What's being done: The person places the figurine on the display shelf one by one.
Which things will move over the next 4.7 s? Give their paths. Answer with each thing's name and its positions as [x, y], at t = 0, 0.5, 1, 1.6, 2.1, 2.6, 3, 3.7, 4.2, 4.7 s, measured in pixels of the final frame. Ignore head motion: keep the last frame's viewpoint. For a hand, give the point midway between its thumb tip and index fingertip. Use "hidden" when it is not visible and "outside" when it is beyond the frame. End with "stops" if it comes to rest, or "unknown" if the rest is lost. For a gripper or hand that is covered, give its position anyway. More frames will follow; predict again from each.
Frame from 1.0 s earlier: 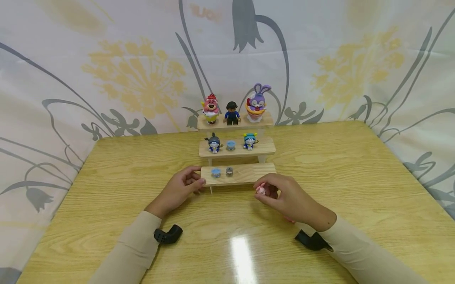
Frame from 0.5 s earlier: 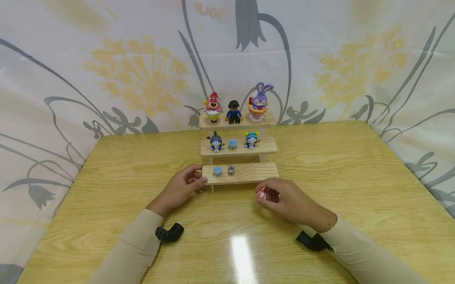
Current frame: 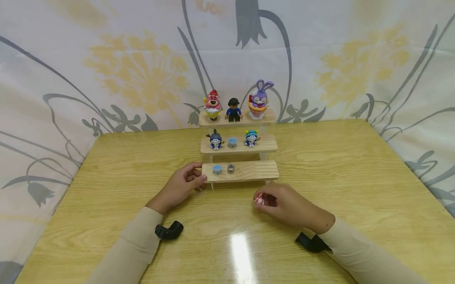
small pink and red rabbit figurine: [259, 200] [265, 189] [265, 182] [254, 167] [248, 166] stops
right hand: [256, 204] [263, 193] [261, 185] [251, 171] [244, 169] [243, 167] [256, 161] [278, 200] [288, 214] [284, 211]

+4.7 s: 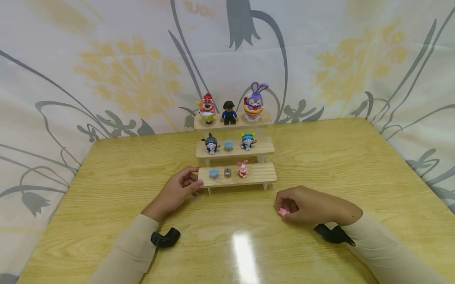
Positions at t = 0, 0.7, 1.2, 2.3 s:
tiny bright pink toy: [283, 212] [269, 199] [260, 179] [258, 171]
right hand: [282, 215] [268, 200] [259, 183] [256, 174]

